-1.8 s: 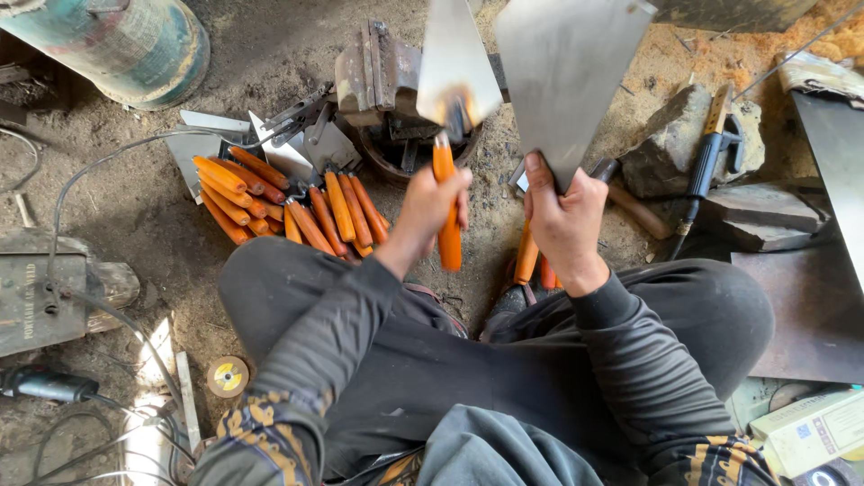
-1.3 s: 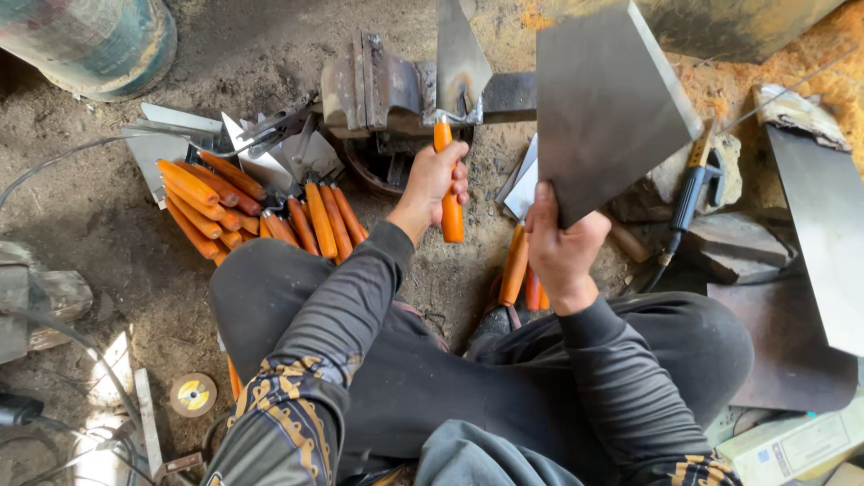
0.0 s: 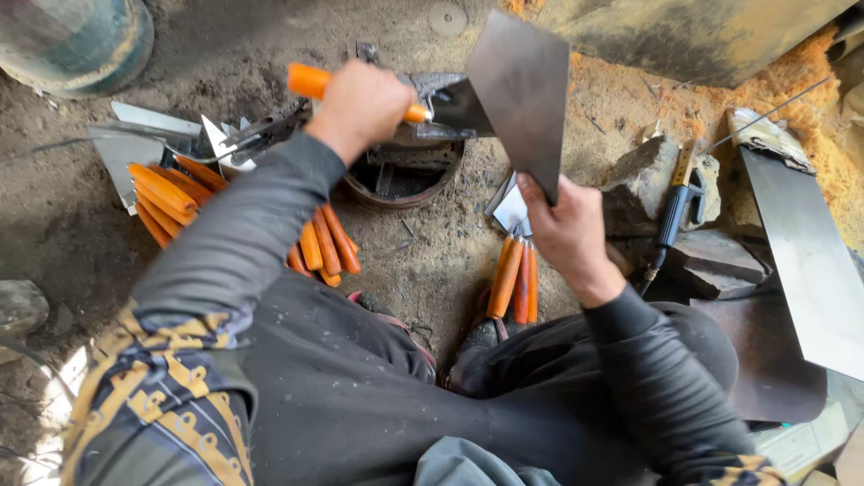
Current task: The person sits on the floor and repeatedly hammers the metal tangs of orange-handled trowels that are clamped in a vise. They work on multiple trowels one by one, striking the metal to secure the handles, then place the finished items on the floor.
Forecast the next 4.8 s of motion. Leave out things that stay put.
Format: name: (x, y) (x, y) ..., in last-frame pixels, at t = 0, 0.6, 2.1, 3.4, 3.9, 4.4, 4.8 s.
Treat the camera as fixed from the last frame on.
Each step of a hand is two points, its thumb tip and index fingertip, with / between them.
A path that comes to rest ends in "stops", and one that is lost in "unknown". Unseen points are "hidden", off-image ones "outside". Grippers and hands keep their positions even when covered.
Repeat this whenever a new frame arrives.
flat steel trowel blade without handle: (522, 97) (491, 87) (504, 95) (776, 170) (708, 170) (663, 159) (654, 109)
orange-handled trowel: (421, 111) (403, 100) (411, 103) (593, 226) (551, 223) (550, 260) (550, 260)
left hand: (396, 111)/(398, 114) (393, 100)/(402, 105) (404, 109)/(409, 113) (558, 241)/(540, 224) (531, 239)/(524, 223) (292, 210)/(257, 223) (279, 206)/(275, 214)
right hand: (524, 175)/(522, 178) (496, 164)/(505, 169) (499, 175)/(502, 177) (755, 144)/(722, 165) (694, 142)/(678, 161) (660, 144)/(635, 159) (633, 127)/(616, 148)

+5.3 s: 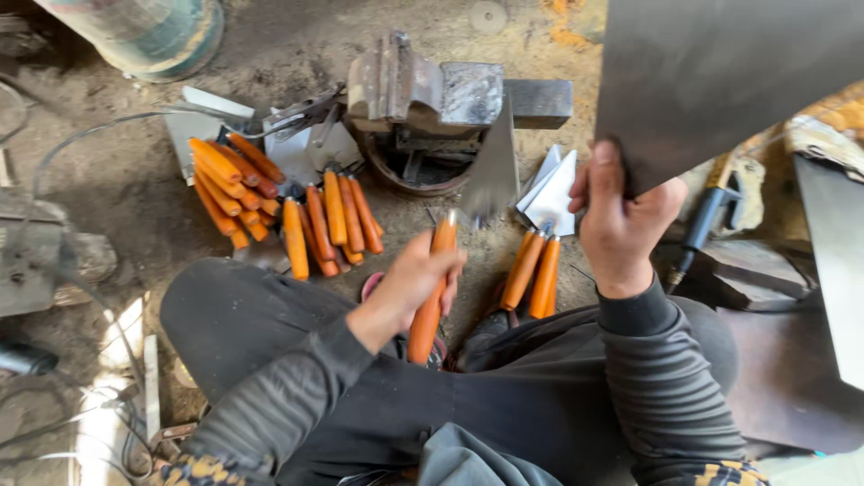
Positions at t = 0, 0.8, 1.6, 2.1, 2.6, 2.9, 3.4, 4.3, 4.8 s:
flat steel trowel blade without handle: (702, 74) (567, 156) (477, 101) (461, 117) (461, 116) (459, 120) (550, 105) (554, 112) (495, 154)
trowel with reddish-orange handle: (456, 216) (412, 109) (402, 103) (404, 109) (403, 104) (401, 104) (399, 92) (414, 151) (397, 146)
left hand: (459, 252)/(451, 251) (444, 149)/(434, 145) (441, 141)/(432, 139) (440, 140)/(432, 137) (438, 141)/(431, 139) (436, 139)/(427, 137) (436, 139)/(425, 136) (394, 160)/(389, 148) (372, 130)/(373, 130)
right hand: (603, 141)/(587, 160) (499, 181)/(499, 186) (472, 168)/(478, 178) (472, 176)/(475, 179) (476, 172)/(480, 186) (475, 178)/(483, 186) (478, 168)/(480, 193) (527, 193)/(523, 196) (507, 211)/(506, 201)

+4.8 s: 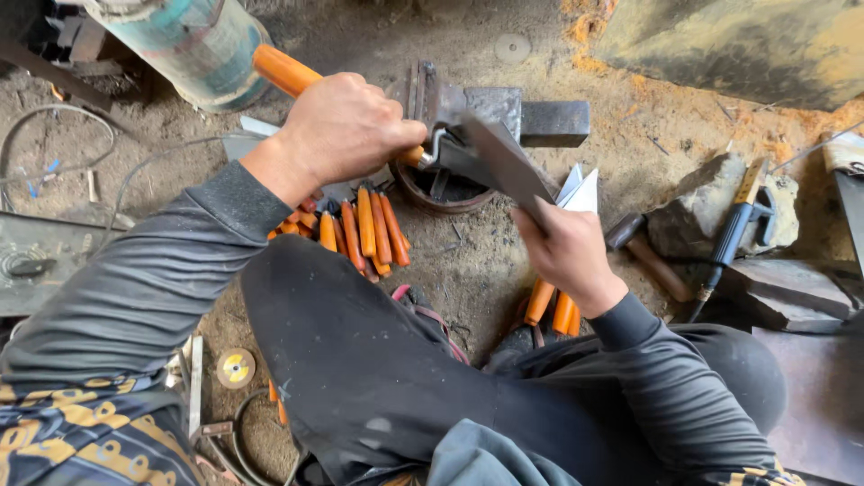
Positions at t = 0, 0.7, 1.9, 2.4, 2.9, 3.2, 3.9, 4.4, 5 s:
flat steel trowel blade without handle: (509, 166) (494, 157) (802, 106) (755, 128) (723, 115) (663, 108) outside outside (583, 55)
trowel with reddish-orange handle: (419, 157) (418, 153) (570, 227) (571, 244) stops
blue-framed safety glasses: hidden hidden hidden hidden (434, 283) (700, 256) (804, 456) (776, 452) (776, 452)
left hand: (395, 142)/(396, 142) (401, 126)/(393, 128) (578, 239)/(570, 240) (540, 295)/(519, 276) (413, 259)/(406, 241) (616, 225)/(610, 210) (823, 424)/(802, 426) (793, 261)/(786, 243) (380, 199)/(365, 199)
right hand: (520, 219)/(519, 210) (517, 221)/(515, 216) (745, 104)/(721, 134) (732, 110)/(701, 136) (710, 115)/(684, 115) (639, 188)/(626, 180) outside outside (552, 127)/(545, 140)

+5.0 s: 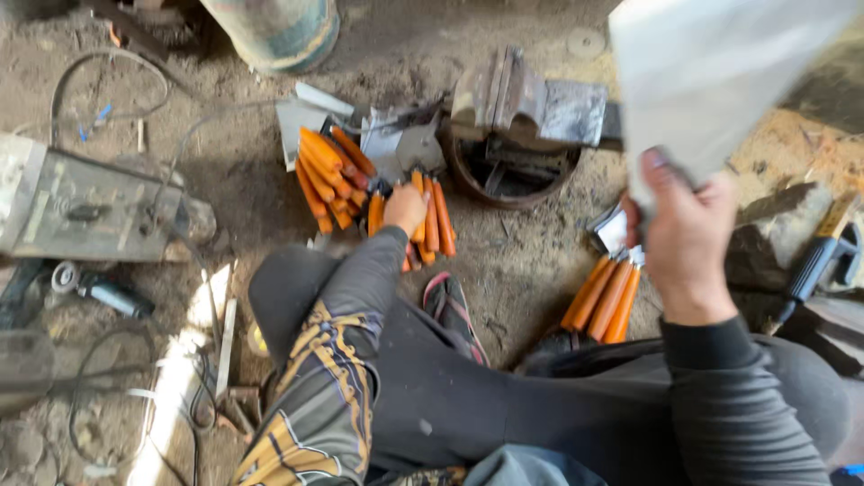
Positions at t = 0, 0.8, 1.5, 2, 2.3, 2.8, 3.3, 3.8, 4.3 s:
flat steel trowel blade without handle: (709, 81) (749, 149) (593, 157) (611, 158) (592, 160) (595, 159) (631, 159) (626, 157) (621, 144)
orange-handled trowel: (416, 173) (544, 199) (559, 146) (549, 138) (552, 138) (548, 135) (548, 139) stops
left hand: (424, 191)/(409, 190) (531, 241)/(523, 240) (566, 184)/(558, 182) (564, 178)/(557, 178) stops
right hand: (657, 156)/(645, 167) (663, 212)/(649, 227) (596, 213)/(600, 212) (591, 217)/(594, 219) (590, 217)/(590, 220) (589, 218)/(589, 218) (591, 216)/(594, 221) (587, 212)/(589, 214) (595, 204)/(588, 222)

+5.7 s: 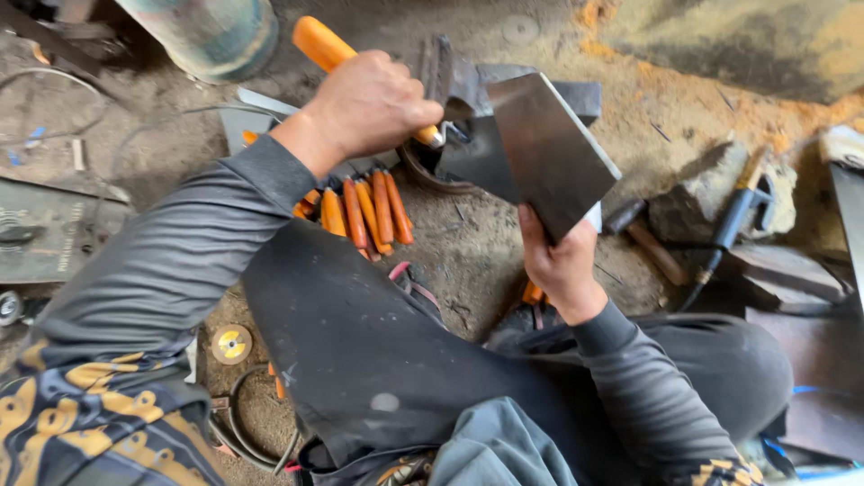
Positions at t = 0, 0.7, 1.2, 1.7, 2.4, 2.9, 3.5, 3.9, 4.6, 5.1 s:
flat steel trowel blade without handle: (551, 151) (817, 85) (727, 85) (674, 92) (637, 44) (672, 66) (519, 109) (552, 99) (518, 111) (521, 113)
orange-handled trowel: (437, 138) (583, 177) (567, 184) (531, 194) stops
trowel with dark orange handle: hidden (381, 150) (381, 150) (381, 150) (401, 186) (493, 139) (482, 101) (475, 105) (470, 106) (466, 108)
left hand: (419, 121)/(413, 122) (580, 215)/(559, 198) (594, 242)/(548, 202) (440, 181)/(437, 184) (413, 210)/(411, 207) (490, 201)/(479, 199) (504, 149)/(497, 151) (499, 145)/(494, 150) (494, 144)/(489, 147) (492, 145)/(486, 150)
right hand: (517, 205)/(516, 204) (761, 107)/(735, 131) (719, 109)/(692, 133) (682, 111)/(659, 133) (601, 91)/(593, 123) (591, 137)/(578, 153) (518, 163)/(524, 166) (525, 159)/(530, 155) (518, 162)/(526, 165) (517, 161)/(523, 169)

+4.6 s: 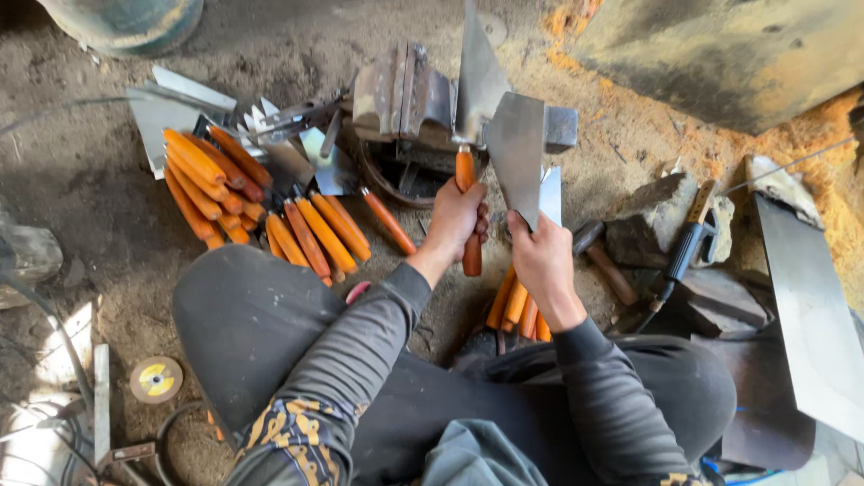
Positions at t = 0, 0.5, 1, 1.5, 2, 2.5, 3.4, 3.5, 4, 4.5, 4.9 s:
flat steel trowel blade without handle: (517, 151) (520, 154) (516, 153) (508, 157) (505, 159) (532, 162) (538, 162) (495, 155) (543, 136) (488, 181) (478, 204)
trowel with dark orange handle: (466, 144) (462, 146) (461, 147) (460, 139) (451, 139) (455, 138) (453, 134) (454, 135) (472, 142) (440, 173) (418, 202)
left hand: (486, 181)/(480, 184) (483, 183)/(477, 186) (480, 185)/(474, 188) (477, 182)/(470, 185) (475, 180)/(466, 187) (475, 180)/(469, 188) (470, 177)/(462, 182) (470, 175)/(461, 180) (478, 186)/(469, 189) (391, 174)/(385, 165) (385, 152)/(372, 155)
right hand: (516, 208)/(521, 209) (514, 207)/(518, 212) (512, 209)/(514, 217) (505, 219)/(511, 214) (505, 221)/(510, 220) (504, 214)/(507, 215) (506, 211)/(507, 215) (501, 213)/(503, 209) (517, 209)/(518, 220) (505, 247)/(511, 245) (494, 266)/(494, 258)

